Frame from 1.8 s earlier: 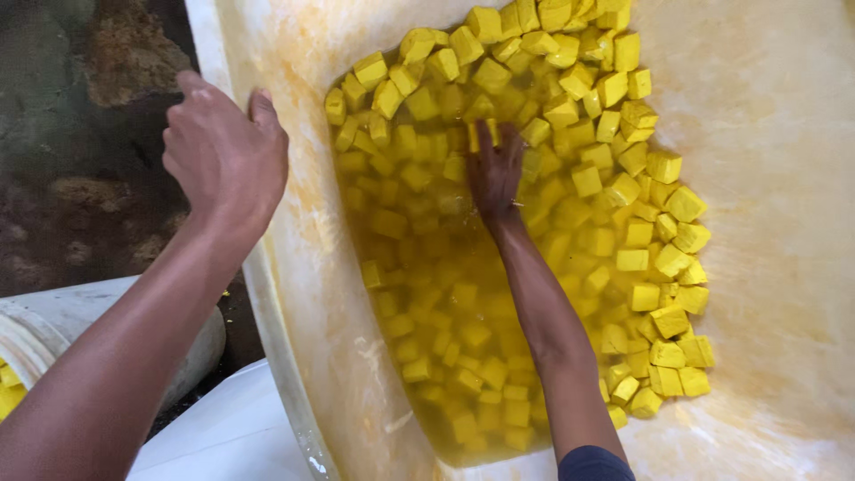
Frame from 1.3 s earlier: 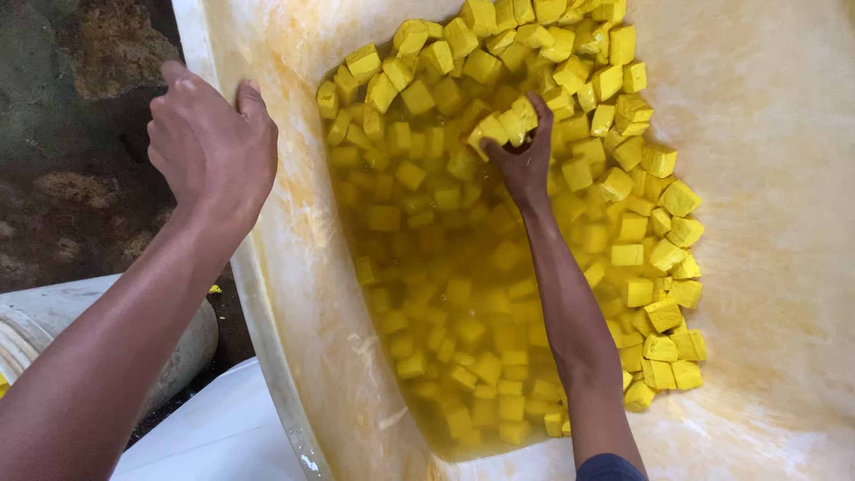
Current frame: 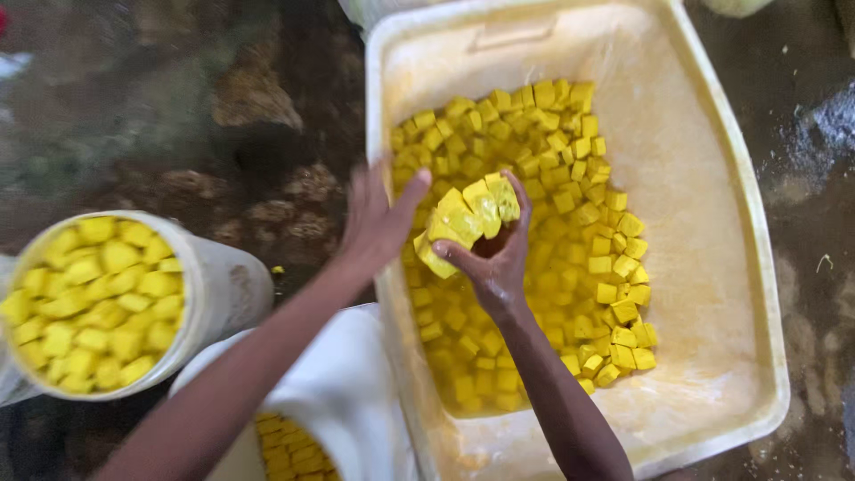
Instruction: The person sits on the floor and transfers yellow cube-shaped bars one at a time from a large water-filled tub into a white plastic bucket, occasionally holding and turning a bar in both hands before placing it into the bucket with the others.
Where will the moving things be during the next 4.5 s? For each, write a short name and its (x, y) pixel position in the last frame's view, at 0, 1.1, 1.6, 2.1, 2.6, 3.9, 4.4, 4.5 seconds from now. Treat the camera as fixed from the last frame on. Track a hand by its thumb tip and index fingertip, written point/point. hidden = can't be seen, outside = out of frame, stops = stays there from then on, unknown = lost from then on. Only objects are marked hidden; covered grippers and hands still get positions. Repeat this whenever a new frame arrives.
handful of yellow cubes: (465, 219) (178, 441) outside outside outside hidden hidden hidden
left hand: (413, 172)/(377, 156) (151, 404)/(224, 368) (142, 424)/(223, 407) (119, 436)/(249, 423) (145, 453)/(289, 464) (102, 305)/(134, 299) (85, 328)/(103, 310) (93, 322)/(109, 303)
right hand: (435, 247)/(501, 175) outside/(95, 443) outside outside outside (313, 393)/(323, 340) (344, 379)/(341, 343) (340, 381)/(336, 346)

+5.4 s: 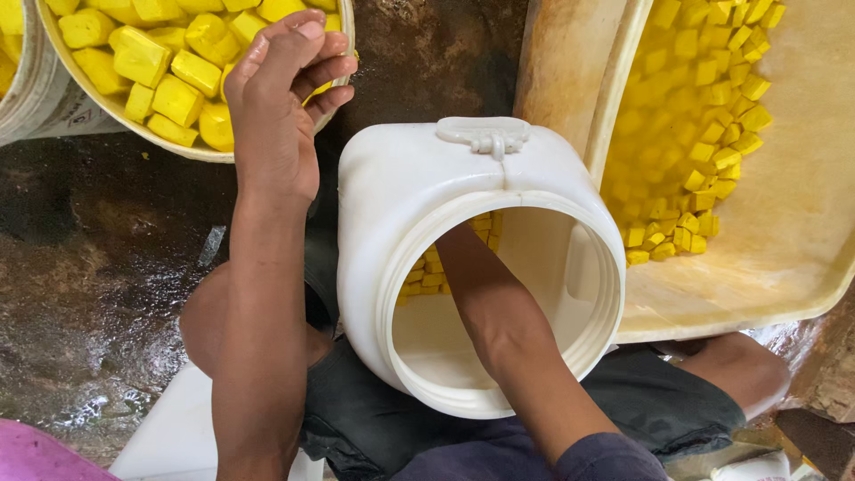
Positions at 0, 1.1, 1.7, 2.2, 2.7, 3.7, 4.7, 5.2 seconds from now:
left hand: (304, 39)/(316, 21) (314, 38)/(325, 17) (314, 33)/(322, 13) (273, 31)/(284, 18) (264, 23)/(263, 12) outside outside outside
right hand: (407, 205)/(403, 174) (435, 203)/(434, 182) (422, 203)/(421, 185) (419, 177)/(418, 159) (567, 330)/(553, 286) (695, 117)/(715, 97) (707, 56)/(738, 43) (719, 63)/(744, 53)

